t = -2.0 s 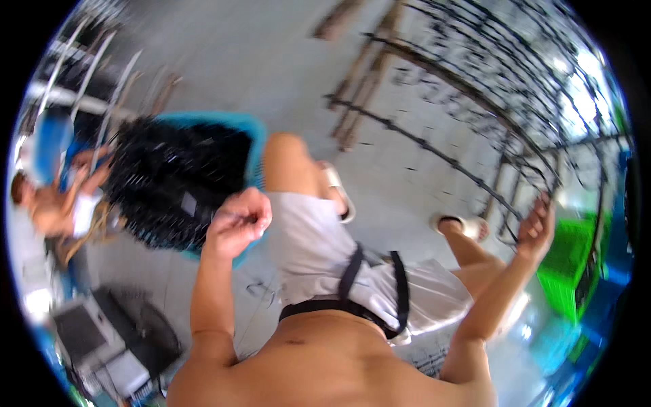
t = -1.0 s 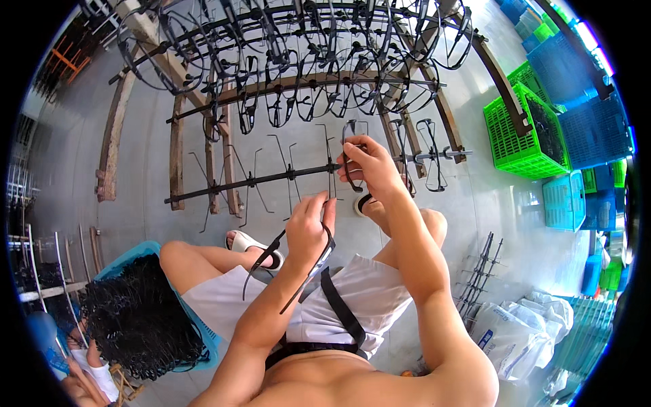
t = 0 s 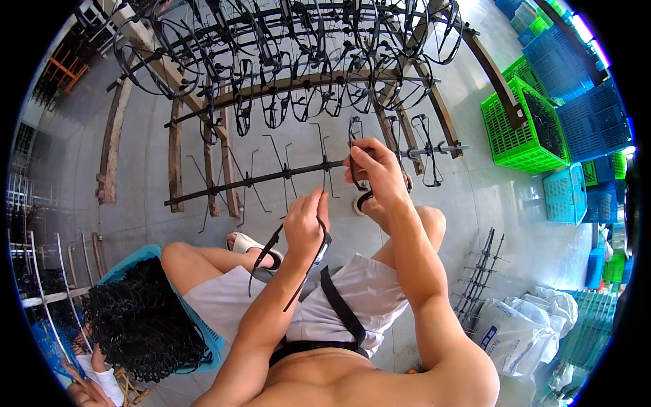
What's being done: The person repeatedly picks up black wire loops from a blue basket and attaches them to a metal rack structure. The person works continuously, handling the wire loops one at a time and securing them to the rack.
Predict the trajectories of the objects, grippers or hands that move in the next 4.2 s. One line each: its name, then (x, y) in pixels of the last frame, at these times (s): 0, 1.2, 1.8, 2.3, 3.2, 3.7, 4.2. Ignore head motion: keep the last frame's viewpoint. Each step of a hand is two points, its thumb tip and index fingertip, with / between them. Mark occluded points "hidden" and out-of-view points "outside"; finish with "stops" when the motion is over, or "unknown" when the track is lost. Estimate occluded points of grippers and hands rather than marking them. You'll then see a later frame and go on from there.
black plastic glasses frame: (305, 251) (309, 249) (311, 264) (311, 226) (311, 163) (317, 163) (315, 169)
left hand: (324, 197)/(321, 190) (330, 197)/(322, 188) (348, 263)/(325, 235) (296, 212)/(288, 203) (252, 212)/(247, 204) (251, 213)/(247, 205) (246, 208)/(243, 203)
right hand: (355, 149)/(350, 147) (360, 152)/(365, 139) (354, 235)/(333, 224) (423, 153)/(407, 141) (302, 147)/(303, 150) (313, 154)/(312, 155) (311, 168)/(310, 169)

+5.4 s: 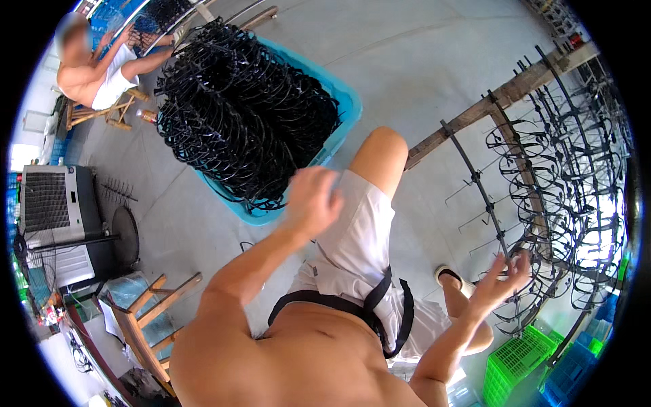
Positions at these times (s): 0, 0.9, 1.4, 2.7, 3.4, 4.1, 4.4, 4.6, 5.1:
black plastic glasses frame: hidden (375, 286) (536, 262) (505, 233) (497, 223) (498, 223) (494, 226) (495, 229) (496, 232)
left hand: (336, 191)/(334, 171) (353, 283)/(357, 258) (282, 201)/(276, 196) (481, 227)/(478, 220) (468, 224)/(470, 217) (470, 219)/(472, 214) (476, 214)/(474, 212) (473, 215)/(472, 211) (464, 218)/(462, 219)
right hand: (501, 256)/(524, 251) (369, 288)/(353, 281) (542, 296)/(537, 285) (524, 221)/(518, 219) (514, 219)/(505, 218) (510, 222)/(504, 221) (503, 228)/(496, 226) (504, 232)/(497, 230) (514, 229)/(508, 222)

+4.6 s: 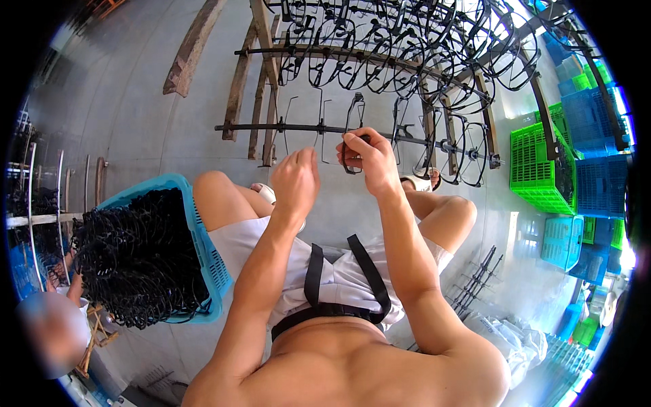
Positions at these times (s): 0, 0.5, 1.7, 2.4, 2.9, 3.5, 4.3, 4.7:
black plastic glasses frame: hidden hidden hidden (187, 282) (204, 225) (252, 212) (262, 232) (315, 111)
black plastic glasses frame: hidden hidden hidden (183, 283) (197, 227) (218, 228) (236, 258) (205, 214)
black plastic glasses frame: hidden hidden hidden (183, 283) (197, 227) (218, 228) (241, 270) (209, 225)
black plastic glasses frame: hidden hidden hidden (183, 283) (197, 227) (218, 228) (249, 279) (207, 238)
left hand: (313, 154)/(310, 152) (316, 162)/(317, 163) (150, 235)/(144, 229) (192, 306)/(170, 271) (195, 274)/(220, 244) (267, 233)/(253, 183) (225, 269)/(233, 264) (255, 201)/(205, 163)
right hand: (350, 134)/(346, 139) (357, 119)/(351, 118) (244, 240)/(238, 227) (198, 280)/(163, 265) (219, 244)/(212, 200) (266, 234)/(265, 219) (326, 252)/(283, 212) (330, 81)/(324, 75)

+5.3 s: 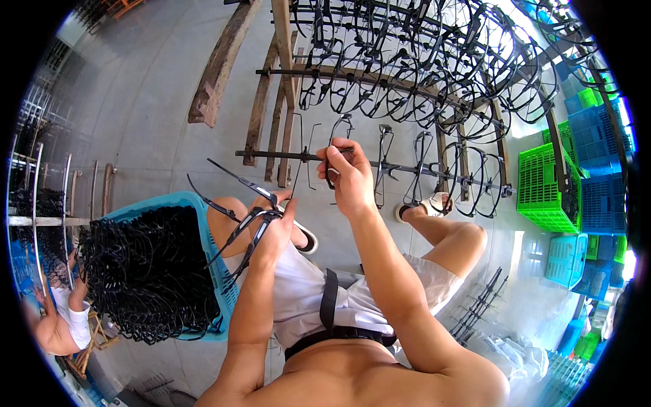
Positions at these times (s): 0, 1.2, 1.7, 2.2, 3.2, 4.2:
black plastic glasses frame: (259, 201) (257, 193) (242, 206) (265, 245) (285, 142) (296, 146)
black plastic glasses frame: (254, 216) (261, 214) (241, 221) (236, 218) (216, 245) (252, 214)
black plastic glasses frame: (256, 232) (266, 233) (238, 234) (224, 238) (221, 259) (245, 239)
left hand: (291, 201)/(286, 192) (292, 184)/(289, 181) (275, 199)/(273, 189) (242, 238)/(259, 209) (257, 224)/(248, 205) (290, 198)/(289, 194)
right hand: (334, 148)/(331, 144) (329, 163)/(327, 164) (330, 174)/(356, 139) (276, 244)/(269, 233) (286, 133)/(288, 130) (294, 135)/(293, 130)

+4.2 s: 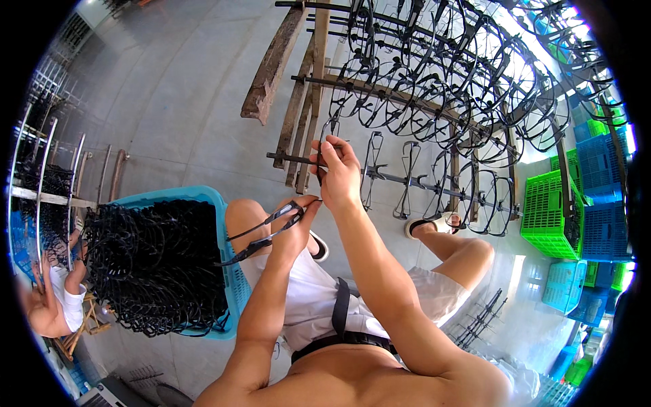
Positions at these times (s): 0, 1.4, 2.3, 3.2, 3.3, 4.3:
black plastic glasses frame: (328, 155) (325, 170) (318, 167) hidden hidden hidden
black plastic glasses frame: (277, 216) (274, 151) (282, 164) (288, 213) (285, 211) (300, 237)
black plastic glasses frame: (267, 240) (271, 195) (268, 192) (279, 220) (276, 218) (302, 277)
black metal rod with wire hooks: (407, 181) (404, 180) (405, 178) (394, 171) (396, 172) (411, 180)
left hand: (316, 204)/(315, 200) (326, 155)/(326, 161) (329, 168)/(324, 172) (332, 190)/(320, 185) (332, 193)/(320, 187) (325, 281)/(307, 250)
right hand: (327, 143)/(326, 138) (318, 190)/(315, 185) (314, 198)/(313, 191) (318, 207)/(318, 189) (317, 209)/(318, 189) (347, 225)/(333, 229)

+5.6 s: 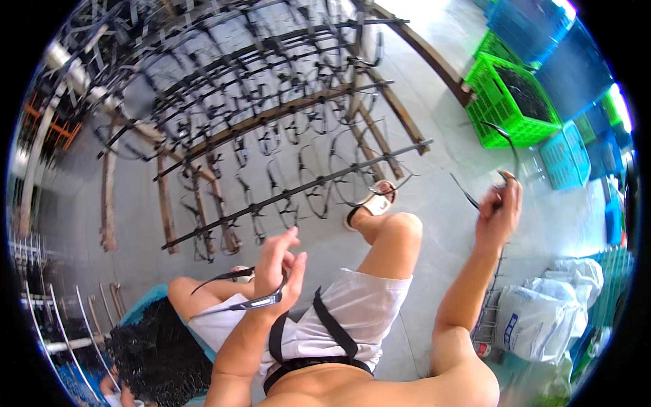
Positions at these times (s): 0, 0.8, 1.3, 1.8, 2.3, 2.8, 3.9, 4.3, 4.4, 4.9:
black plastic glasses frame: (498, 175) (398, 149) (406, 157) (411, 155) (409, 148) (403, 147) (403, 147) (403, 147) (403, 147) hidden
black plastic glasses frame: (254, 292) (278, 269) (275, 255) (288, 236) (291, 246) (309, 258) (368, 167) (375, 166) (371, 167) (391, 156)
left hand: (299, 253)/(292, 227) (300, 225)/(296, 218) (301, 214)/(297, 209) (316, 211)/(312, 208) (321, 213)/(313, 205) (286, 217)/(331, 211) (307, 223)/(303, 218) (309, 209)/(306, 204) (306, 209)/(303, 204) (294, 243)/(284, 235)
right hand: (510, 181)/(500, 173) (406, 138)/(398, 144) (418, 175)/(412, 164) (431, 170)/(425, 162) (434, 163)/(432, 156) (345, 265)/(331, 268) (387, 150)/(374, 150) (386, 183)/(380, 172) (382, 183)/(377, 173) (399, 162)/(409, 150)

